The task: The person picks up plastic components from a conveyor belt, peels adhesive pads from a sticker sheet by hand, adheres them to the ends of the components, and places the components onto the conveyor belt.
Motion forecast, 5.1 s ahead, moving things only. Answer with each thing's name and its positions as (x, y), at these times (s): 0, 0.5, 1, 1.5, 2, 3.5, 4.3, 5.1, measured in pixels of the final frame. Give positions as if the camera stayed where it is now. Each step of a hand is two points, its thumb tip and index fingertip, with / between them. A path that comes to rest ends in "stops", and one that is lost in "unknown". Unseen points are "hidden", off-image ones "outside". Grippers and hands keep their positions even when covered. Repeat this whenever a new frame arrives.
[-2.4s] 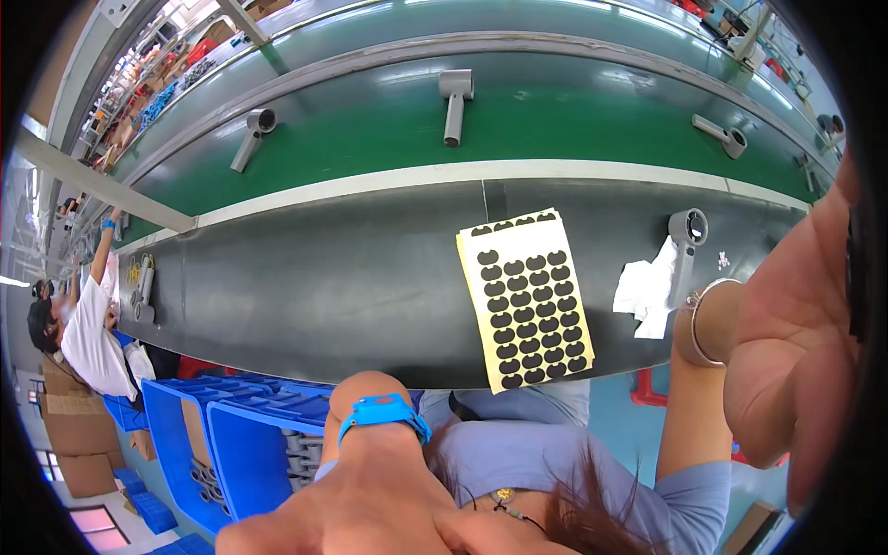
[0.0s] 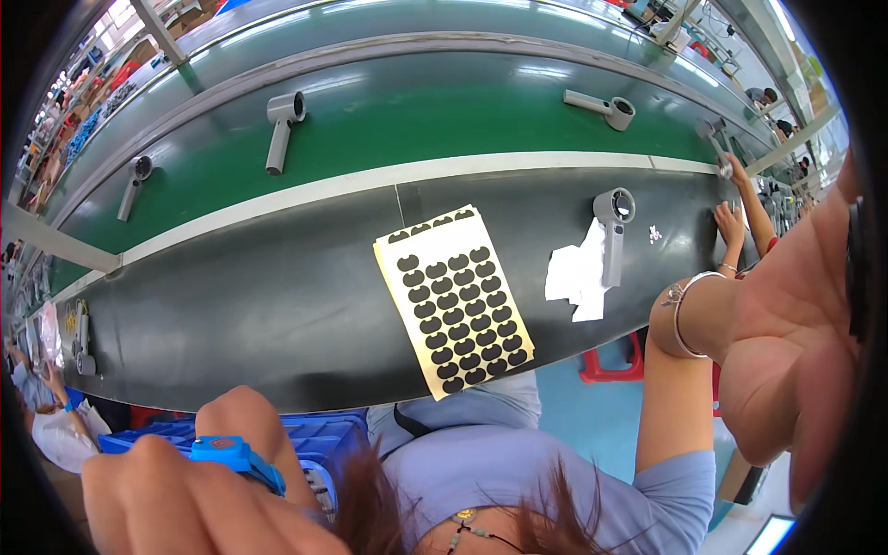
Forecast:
gray plastic handheld fan housing: (602, 108) (602, 108) (602, 108) (602, 108) (602, 108) (602, 108) (454, 197) (468, 203)
yellow sticker sheet with black pads: (455, 302) (455, 302) (455, 302) (455, 302) (465, 298) (475, 296) stops

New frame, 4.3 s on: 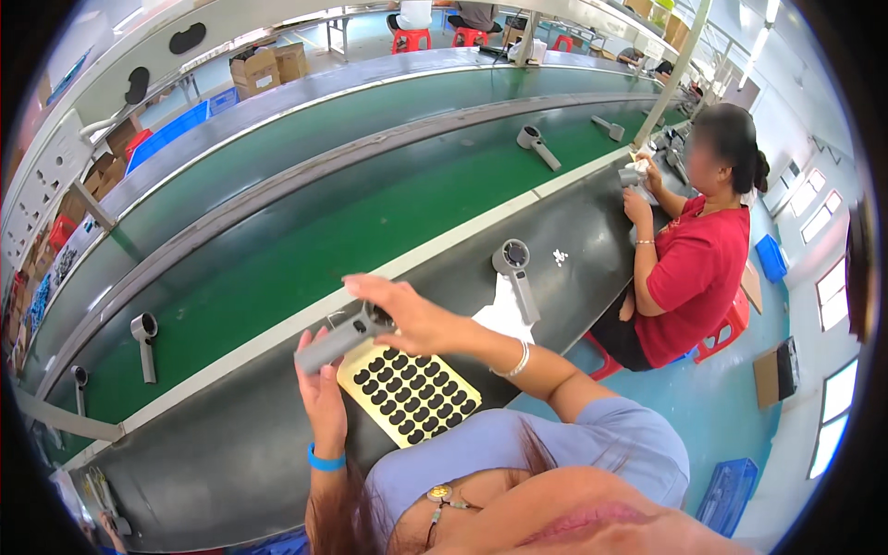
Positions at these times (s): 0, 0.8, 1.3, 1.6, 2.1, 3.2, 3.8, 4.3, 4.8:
gray plastic handheld fan housing: (347, 336) (366, 322) (376, 319) (380, 319) stops
black oval adhesive pad: hidden (416, 311) (404, 337) (408, 335) (408, 336) (409, 336) stops
left hand: (327, 362)/(311, 333) (381, 342)/(378, 321) (399, 353)/(391, 320) (409, 357)/(394, 319) (407, 349)/(395, 318) (406, 347)/(398, 317) (408, 347)/(402, 321) stops
right hand: (381, 337)/(354, 282) (428, 310)/(422, 301) (417, 333)/(412, 296) (421, 330)/(420, 296) (420, 330)/(420, 299) (420, 329)/(421, 299) (423, 330)/(423, 298) (422, 329)/(420, 300) (427, 329)/(426, 296)

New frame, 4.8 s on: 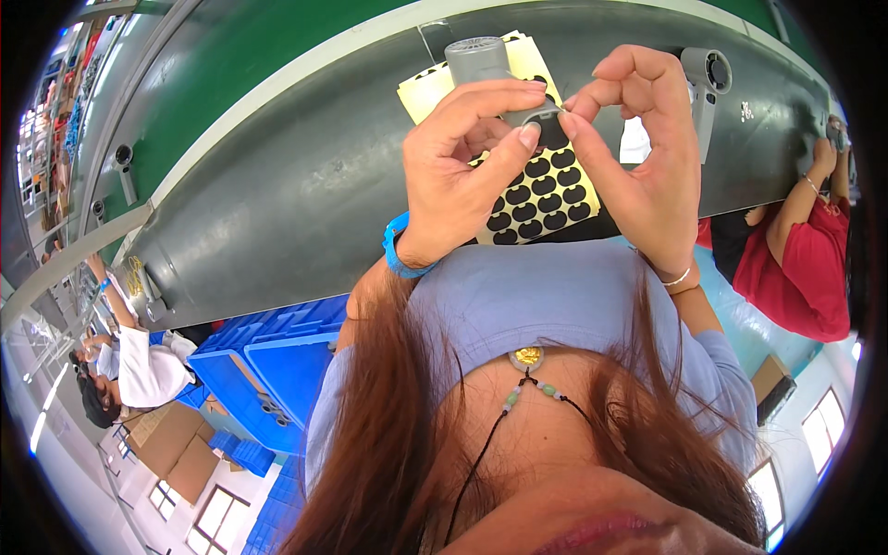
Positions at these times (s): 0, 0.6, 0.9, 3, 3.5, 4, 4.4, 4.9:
gray plastic handheld fan housing: (499, 83) (476, 94) (443, 118) (446, 49) (429, 71) outside outside outside
black oval adhesive pad: (547, 129) (528, 121) (509, 121) (486, 116) (486, 130) hidden hidden hidden
left hand: (527, 135)/(533, 94) (509, 130)/(514, 90) (489, 127)/(498, 88) (469, 126)/(478, 79) (473, 150)/(474, 97) (428, 49)/(415, 22) outside outside
right hand: (575, 126)/(598, 69) (599, 132)/(631, 65) (683, 509)/(586, 493) unknown

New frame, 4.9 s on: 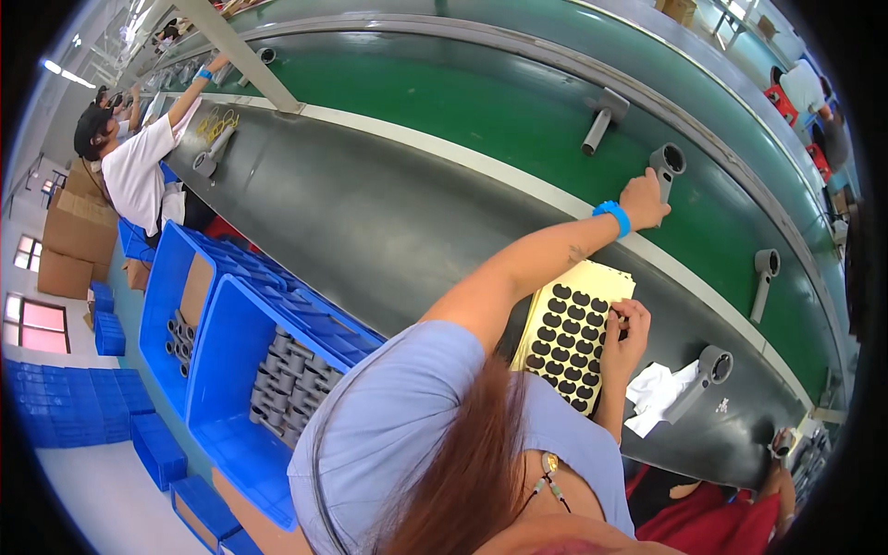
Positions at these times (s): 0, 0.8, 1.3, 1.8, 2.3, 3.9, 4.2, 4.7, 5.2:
gray plastic handheld fan housing: (665, 173) (646, 224) (588, 233) (608, 249) (649, 275) (635, 308) stops
left hand: (665, 206)/(650, 185) (681, 205)/(677, 173) (606, 243)/(611, 210) (547, 246)/(570, 225) (594, 305)/(606, 275) (581, 364)/(612, 329) (583, 361)/(612, 328) (583, 358)/(610, 330) (578, 356)/(604, 332)
right hand: (614, 314)/(616, 306) (621, 308)/(623, 302) (621, 312)/(624, 306) (617, 312)/(621, 305) (618, 316)/(624, 313) (621, 358)/(646, 340) (617, 358)/(647, 340) (619, 356)/(650, 336) (619, 357)/(658, 334)

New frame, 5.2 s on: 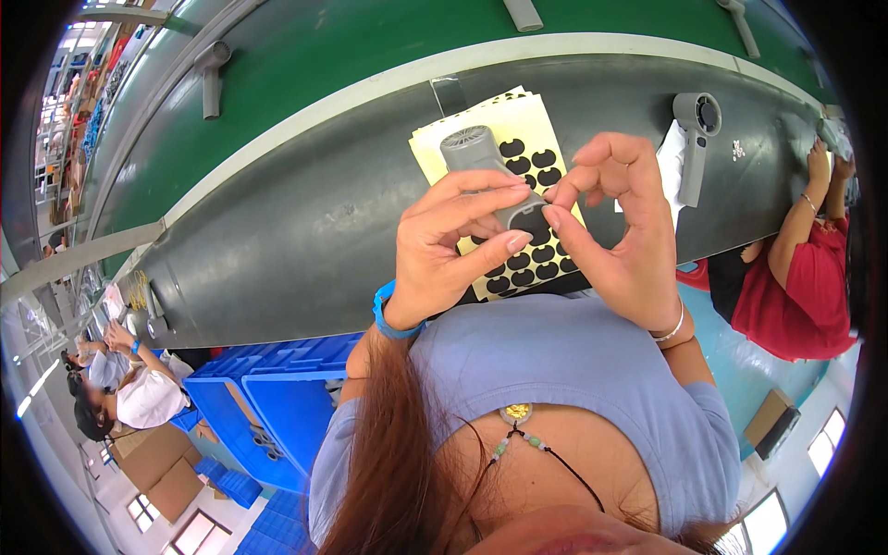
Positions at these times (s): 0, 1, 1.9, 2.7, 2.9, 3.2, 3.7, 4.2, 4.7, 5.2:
gray plastic handheld fan housing: (490, 173) (336, 3) (279, 50) stops
gray plastic handheld fan housing: (522, 12) (522, 12) (466, 141) (466, 136) (468, 134) (475, 131) (483, 126) (497, 115) (506, 114) (511, 103)
black oval adhesive pad: hidden hidden (533, 205) (507, 179) (509, 179) (512, 176) (519, 173) (525, 161) (536, 160) (517, 143)
left hand: (512, 240)/(520, 193) (401, 44)/(395, 3) (507, 194)/(494, 143) (503, 203)/(496, 152) (506, 200)/(497, 151) (509, 198)/(500, 149) (515, 194)/(506, 147) (483, 163)/(509, 137) (524, 174)/(520, 136) (504, 152)/(508, 118)
right hand: (556, 215)/(584, 155) (531, 150)/(531, 136) (559, 188)/(570, 158) (528, 180)/(543, 140) (529, 179)/(544, 139) (531, 175)/(546, 136) (538, 174)/(551, 134) (557, 162)/(561, 109) (565, 155)/(577, 102) (575, 124)/(597, 77)

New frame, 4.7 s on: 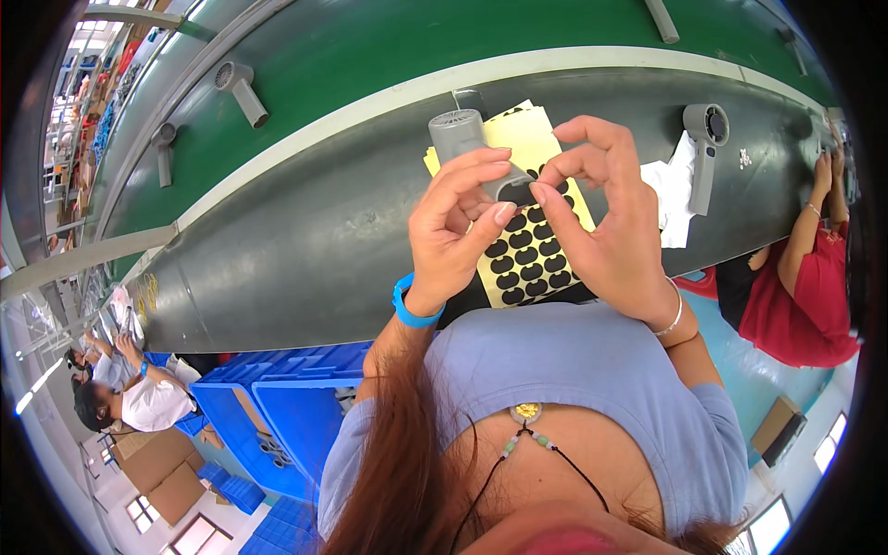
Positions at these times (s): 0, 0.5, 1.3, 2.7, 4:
gray plastic handheld fan housing: (476, 154) (479, 143) outside (386, 15) (386, 15)
gray plastic handheld fan housing: (660, 18) (660, 18) (660, 18) (511, 124) (584, 111)
black oval adhesive pad: (518, 196) (497, 177) (429, 35) hidden hidden
left hand: (507, 208)/(502, 167) (482, 187)/(487, 148) (439, 38)/(438, 19) (526, 152)/(485, 109) (579, 176)/(581, 135)
right hand: (550, 191)/(563, 131) (565, 152)/(590, 97) (579, 163)/(579, 148) (603, 160)/(608, 146) (612, 161)/(632, 131)

